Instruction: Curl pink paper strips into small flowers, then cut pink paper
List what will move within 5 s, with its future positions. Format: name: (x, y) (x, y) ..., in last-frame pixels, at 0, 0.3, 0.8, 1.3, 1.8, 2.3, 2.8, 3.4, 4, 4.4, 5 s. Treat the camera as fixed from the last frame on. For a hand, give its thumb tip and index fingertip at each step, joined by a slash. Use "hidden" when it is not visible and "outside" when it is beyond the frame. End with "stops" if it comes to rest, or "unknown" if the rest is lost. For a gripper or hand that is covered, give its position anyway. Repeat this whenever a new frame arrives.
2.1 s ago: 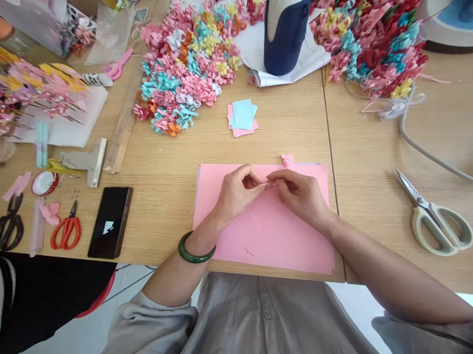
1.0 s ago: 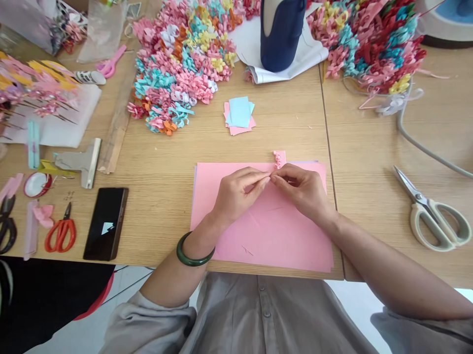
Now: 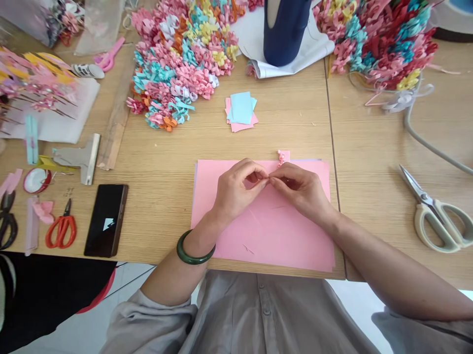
small pink paper piece with curled strips: (283, 158) (280, 161) (281, 161) (283, 161) (283, 167) (274, 174) (278, 173) (274, 179) (273, 179) (272, 181) (273, 184)
left hand: (269, 178)/(266, 179) (272, 182)/(273, 165) (273, 173)/(273, 181) (268, 170)/(267, 177) (271, 174)/(266, 174) (274, 176)/(271, 172) (245, 155)/(242, 147) (279, 178)/(278, 184) (275, 174)/(275, 178) (274, 175)/(273, 177) (277, 175)/(276, 181)
right hand: (271, 179)/(266, 184) (270, 176)/(269, 185) (275, 174)/(272, 181) (273, 176)/(263, 174) (273, 178)/(270, 181) (272, 174)/(275, 179) (276, 168)/(277, 174) (276, 172)/(276, 176) (276, 172)/(272, 175) (277, 177)/(269, 176) (278, 174)/(276, 178)

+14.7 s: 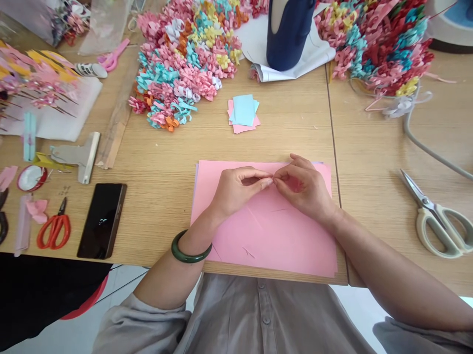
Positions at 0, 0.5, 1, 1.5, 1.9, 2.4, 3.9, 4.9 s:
left hand: (272, 179)/(273, 177) (270, 181)/(270, 181) (269, 181)/(262, 182) (270, 178)/(261, 178) (267, 177)/(267, 179) (268, 184)/(259, 183) (269, 180)/(266, 179) (273, 178)/(273, 178)
right hand: (276, 179)/(276, 184) (275, 180)/(274, 182) (276, 182)/(269, 184) (271, 181)/(273, 186) (275, 180)/(275, 185) (271, 185)/(265, 186) (273, 181)/(268, 185) (272, 178)/(275, 184)

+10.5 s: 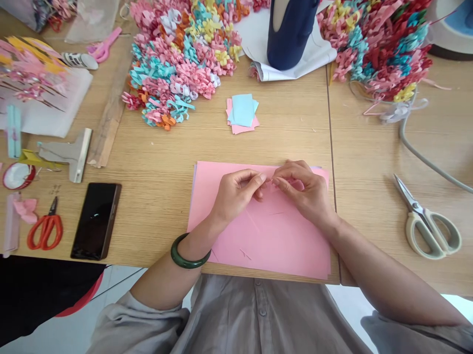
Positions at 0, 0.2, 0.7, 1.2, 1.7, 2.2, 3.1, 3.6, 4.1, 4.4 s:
small pink paper piece with curled strips: (278, 185) (276, 186) (276, 187) (279, 183) (295, 165) (263, 175) (274, 191) (276, 194) (277, 190) (286, 182)
left hand: (268, 176)/(268, 183) (270, 174)/(269, 190) (272, 180)/(270, 186) (271, 180)/(268, 184) (261, 166)/(264, 166) (268, 171)/(271, 174) (276, 177)/(281, 180) (276, 178)/(278, 169) (287, 193)/(279, 195) (284, 189)/(284, 181)
right hand: (272, 180)/(274, 187) (273, 180)/(271, 186) (276, 177)/(271, 183) (271, 186)/(267, 179) (288, 163)/(290, 166) (273, 177)/(272, 172) (276, 174)/(275, 174) (277, 178)/(277, 178) (285, 179)/(280, 178) (293, 172)/(290, 171)

